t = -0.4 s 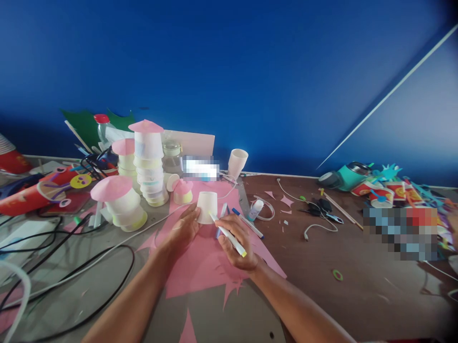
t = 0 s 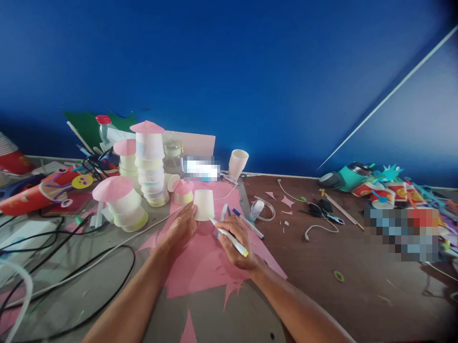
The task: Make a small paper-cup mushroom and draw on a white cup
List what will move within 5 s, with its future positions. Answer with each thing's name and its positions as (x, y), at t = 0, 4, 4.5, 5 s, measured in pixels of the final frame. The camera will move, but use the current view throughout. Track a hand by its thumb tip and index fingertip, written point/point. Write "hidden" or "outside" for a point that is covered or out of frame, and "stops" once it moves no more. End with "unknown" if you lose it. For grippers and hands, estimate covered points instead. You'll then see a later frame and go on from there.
white marker with yellow end: (230, 237) (241, 233) (239, 222) (232, 224)
right hand: (222, 234)/(215, 230) (230, 226)/(223, 224) (231, 219)/(227, 205) (224, 224)/(224, 208)

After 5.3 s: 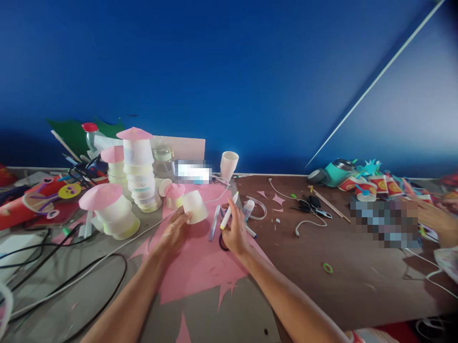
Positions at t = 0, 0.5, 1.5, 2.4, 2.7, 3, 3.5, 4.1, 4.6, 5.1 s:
white marker with yellow end: (229, 212) (221, 211) (219, 199) (210, 208) (217, 206) (220, 208) (226, 213) (232, 211) (233, 220) (233, 221)
left hand: (193, 212)/(195, 204) (197, 213)/(193, 206) (203, 215)/(197, 206) (183, 202)/(189, 200) unknown
right hand: (224, 219)/(227, 198) (217, 225)/(215, 205) (219, 221)/(212, 218) (209, 228)/(203, 223) (211, 228)/(202, 221) (215, 224)/(209, 227) (226, 216)/(223, 215) (228, 216)/(230, 211) (225, 218)/(226, 219) (226, 216)/(225, 223)

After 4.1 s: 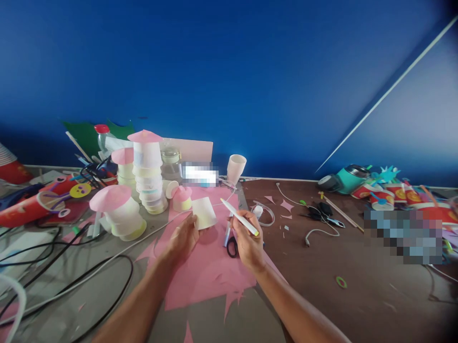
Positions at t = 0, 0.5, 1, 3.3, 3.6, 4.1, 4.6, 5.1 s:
white marker with yellow end: (240, 217) (242, 227) (242, 227) (241, 225) (243, 222) (244, 221) (248, 220) (231, 233)
right hand: (235, 222)/(238, 216) (233, 223)/(233, 224) (234, 222)/(232, 228) (235, 221)/(234, 226) (236, 218)/(236, 224) (238, 217)/(238, 222) (242, 214)/(238, 216) (225, 233)/(219, 222)

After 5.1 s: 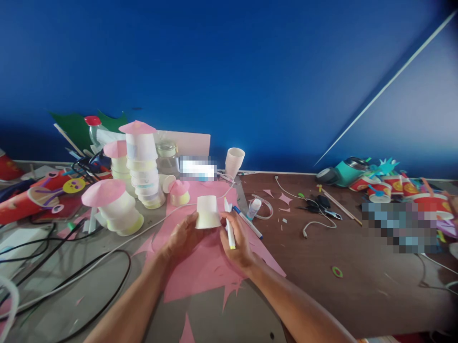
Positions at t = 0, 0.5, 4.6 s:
white marker with yellow end: (229, 227) (235, 229) (239, 221)
left hand: (200, 212)/(211, 213) (204, 212)/(208, 207) (198, 208)/(205, 206)
right hand: (223, 226)/(216, 216) (226, 228)/(219, 217) (233, 219)/(226, 216)

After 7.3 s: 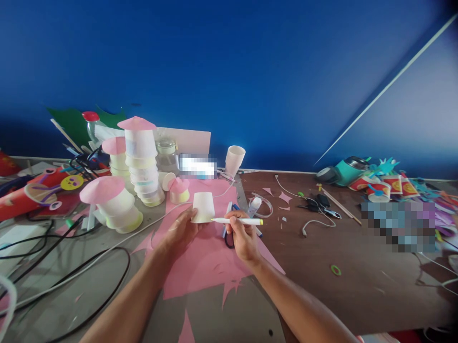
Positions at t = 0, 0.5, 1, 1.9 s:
white marker with yellow end: (238, 221) (241, 217) (228, 230) (237, 221)
right hand: (233, 216)/(226, 220) (233, 211)/(227, 207) (220, 225)/(213, 220) (231, 216)/(223, 218)

